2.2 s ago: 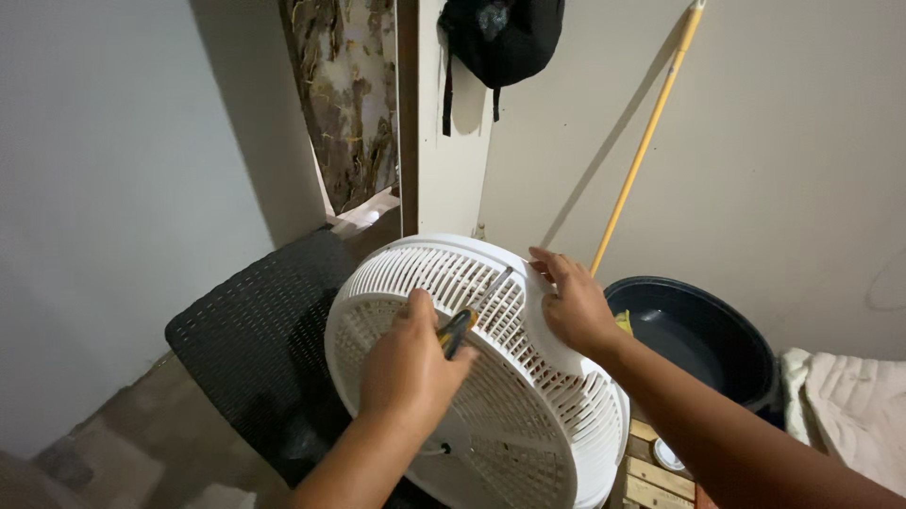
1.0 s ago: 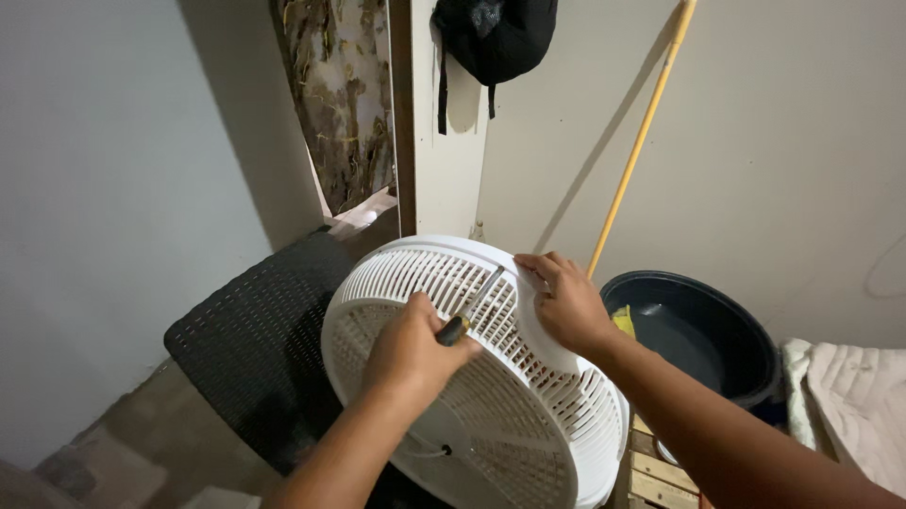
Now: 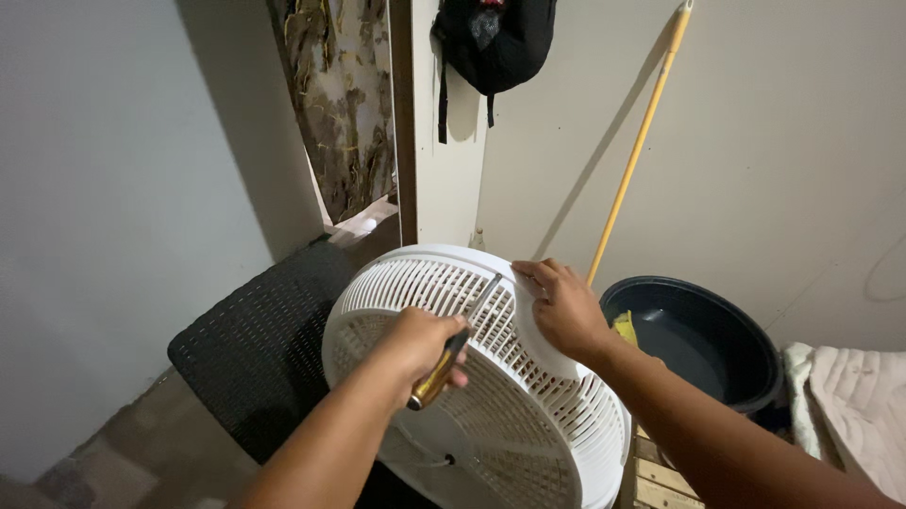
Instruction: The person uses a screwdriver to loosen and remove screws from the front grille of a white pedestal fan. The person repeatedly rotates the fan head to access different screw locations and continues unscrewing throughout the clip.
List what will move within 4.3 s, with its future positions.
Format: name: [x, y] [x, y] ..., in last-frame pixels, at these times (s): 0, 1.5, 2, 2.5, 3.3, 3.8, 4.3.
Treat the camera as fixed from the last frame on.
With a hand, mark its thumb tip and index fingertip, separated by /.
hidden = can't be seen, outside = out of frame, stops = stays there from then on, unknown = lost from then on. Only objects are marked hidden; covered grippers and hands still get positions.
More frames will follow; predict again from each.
left hand: [460, 324]/[468, 344] [455, 318]/[453, 336] [462, 323]/[452, 345] [422, 340]/[438, 359] [466, 352]/[411, 327] [449, 339]/[418, 360] [440, 323]/[437, 356]
right hand: [549, 301]/[517, 266] [533, 294]/[502, 259] [540, 294]/[489, 278] [540, 298]/[486, 292] [549, 303]/[489, 291] [547, 303]/[488, 292] [544, 303]/[501, 268]

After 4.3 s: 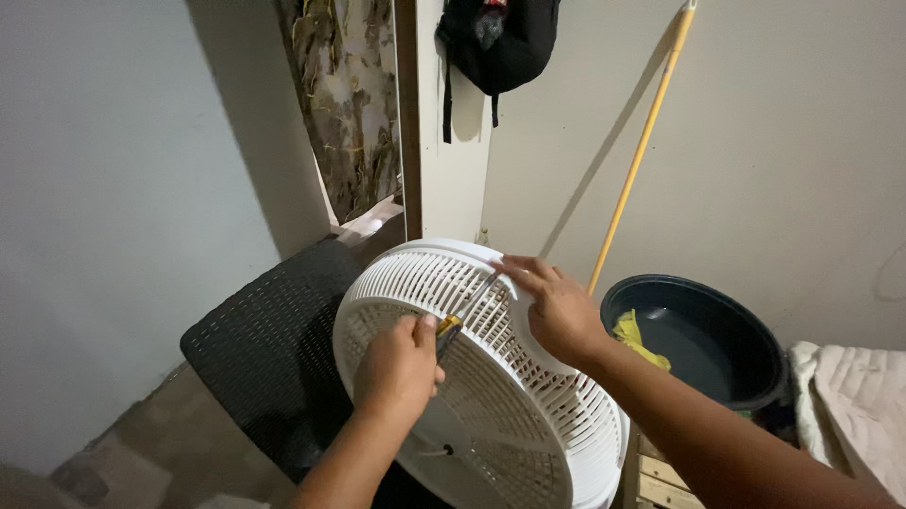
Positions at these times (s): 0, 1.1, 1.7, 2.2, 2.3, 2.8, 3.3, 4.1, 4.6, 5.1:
yellow and black screwdriver: [449, 327] [446, 330] [450, 325] [444, 324] [440, 307] [495, 280] [509, 294] [487, 278] [489, 269] [494, 282]
small metal screw: [498, 273] [500, 274] [512, 269] [499, 262] [499, 258] [533, 273] [664, 376] hidden hidden hidden
left hand: [438, 320]/[435, 352] [452, 339]/[436, 348] [459, 339]/[441, 342] [449, 338]/[435, 342] [451, 321]/[434, 314] [502, 288]/[487, 279] [512, 313]/[495, 284] [489, 302]/[469, 277] [485, 291]/[466, 265] [495, 305]/[477, 284]
right hand: [541, 299]/[497, 265] [515, 282]/[516, 246] [517, 274]/[511, 259] [516, 263]/[512, 262] [517, 258]/[512, 262] [545, 265]/[539, 270] [668, 376]/[662, 372] outside outside outside

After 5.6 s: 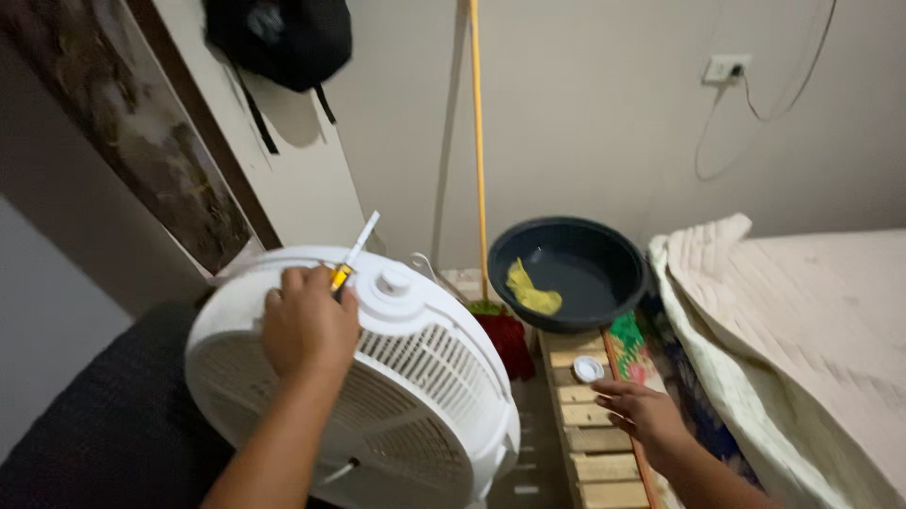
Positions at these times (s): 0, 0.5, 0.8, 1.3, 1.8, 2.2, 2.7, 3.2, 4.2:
white round plastic fan: [354, 385] [341, 385] [334, 386] [338, 385] [351, 379] [346, 382] [318, 383] [339, 379] [348, 380]
yellow and black screwdriver: [341, 276] [337, 278] [332, 278] [314, 276] [217, 274] [242, 285] [215, 275] [285, 243] [255, 323]
left hand: [350, 293]/[325, 275] [345, 298]/[319, 283] [343, 301]/[319, 285] [328, 283]/[324, 284] [233, 295]/[216, 273] [246, 309]/[249, 291] [222, 300]/[208, 280] [293, 271]/[274, 252] [255, 331]/[268, 357]
right hand: [618, 397]/[599, 383] [479, 299]/[459, 293] [397, 274]/[383, 262] [343, 274]/[365, 249] [356, 268]/[379, 254] [365, 267]/[391, 268] [366, 275]/[386, 277] [332, 269]/[354, 253] [348, 258]/[369, 243]

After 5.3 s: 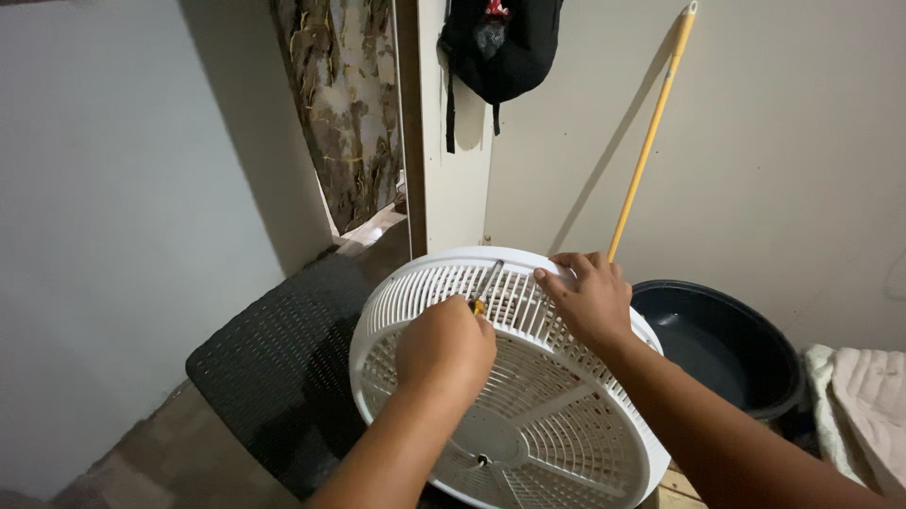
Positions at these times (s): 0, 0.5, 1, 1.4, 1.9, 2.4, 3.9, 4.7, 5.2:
yellow and black screwdriver: [477, 305] [480, 306] [481, 307] [486, 313] [476, 327] [479, 332] [487, 323] [488, 320] [481, 324]
left hand: [482, 319]/[466, 331] [484, 316]/[467, 328] [485, 323]/[465, 320] [489, 313]/[474, 315] [485, 305]/[476, 329] [481, 311]/[489, 327] [499, 352]/[467, 352] [491, 329]/[474, 336] [505, 333]/[470, 336]
right hand: [540, 273]/[557, 266] [541, 271]/[559, 264] [544, 273]/[560, 264] [546, 275]/[563, 266] [546, 277]/[562, 266] [543, 280]/[559, 266] [503, 267]/[550, 258] stops

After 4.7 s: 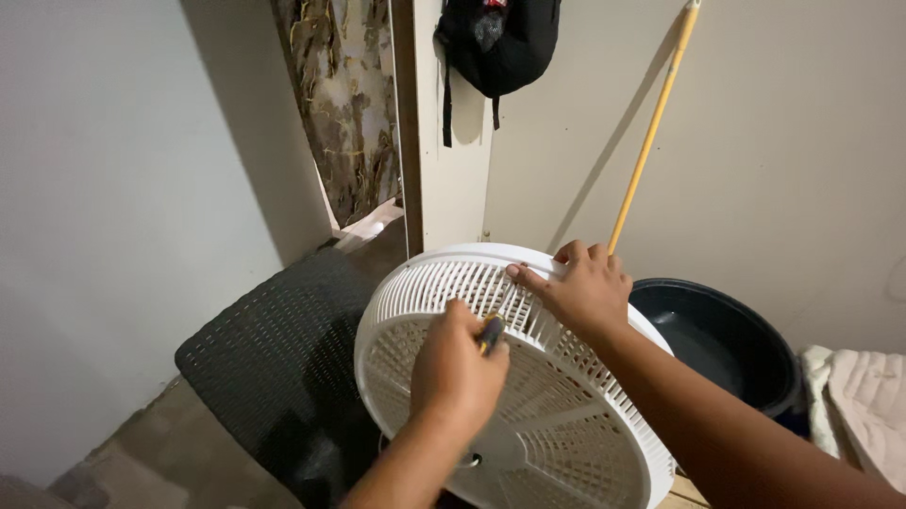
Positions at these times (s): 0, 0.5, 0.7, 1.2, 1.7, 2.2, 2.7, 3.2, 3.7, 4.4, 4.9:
yellow and black screwdriver: [493, 325] [486, 330] [487, 328] [489, 338] [489, 333] [488, 329] [491, 333] [489, 341] stops
left hand: [496, 336]/[477, 342] [511, 339]/[474, 342] [487, 376]/[461, 336] [466, 333]/[479, 367] [473, 343]/[485, 355] [496, 347]/[474, 350] [513, 343]/[471, 338] [483, 312]/[509, 345] [503, 337]/[498, 346] [491, 326]/[498, 342] [491, 333]/[492, 351]

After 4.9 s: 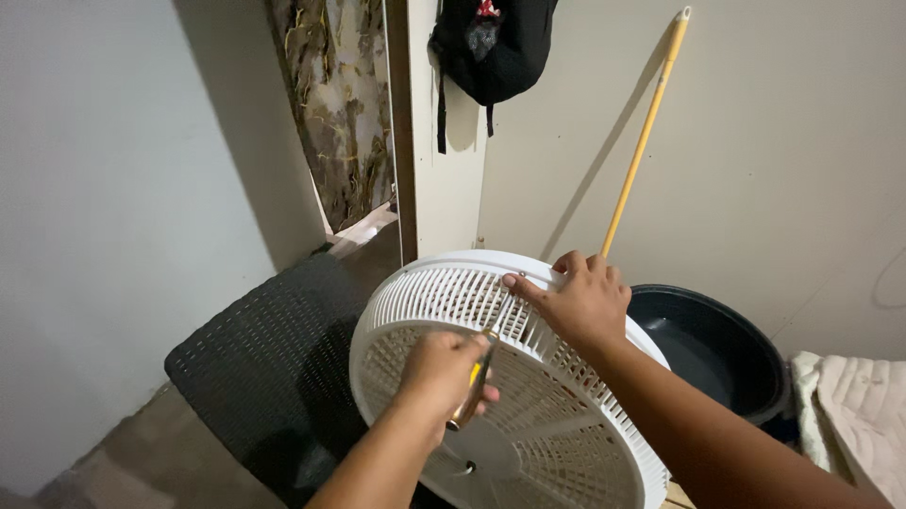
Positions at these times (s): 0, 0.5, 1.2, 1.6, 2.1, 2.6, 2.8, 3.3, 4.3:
yellow and black screwdriver: [486, 348] [484, 342] [479, 349] [461, 323] [485, 252] [490, 245] [493, 246] [491, 245] [477, 332]
left hand: [482, 339]/[482, 356] [496, 346]/[479, 359] [472, 334]/[486, 351] [477, 326]/[463, 329] [489, 270]/[473, 254] [502, 270]/[475, 260] [505, 270]/[477, 258] [503, 271]/[477, 258] [488, 338]/[470, 337]
right hand: [506, 284]/[559, 278] [531, 269]/[557, 269] [536, 271]/[509, 271] [534, 274]/[519, 266] [540, 271]/[544, 255] [528, 278]/[533, 271] [534, 280]/[538, 280] [536, 282]/[541, 279] [532, 268]/[537, 261]

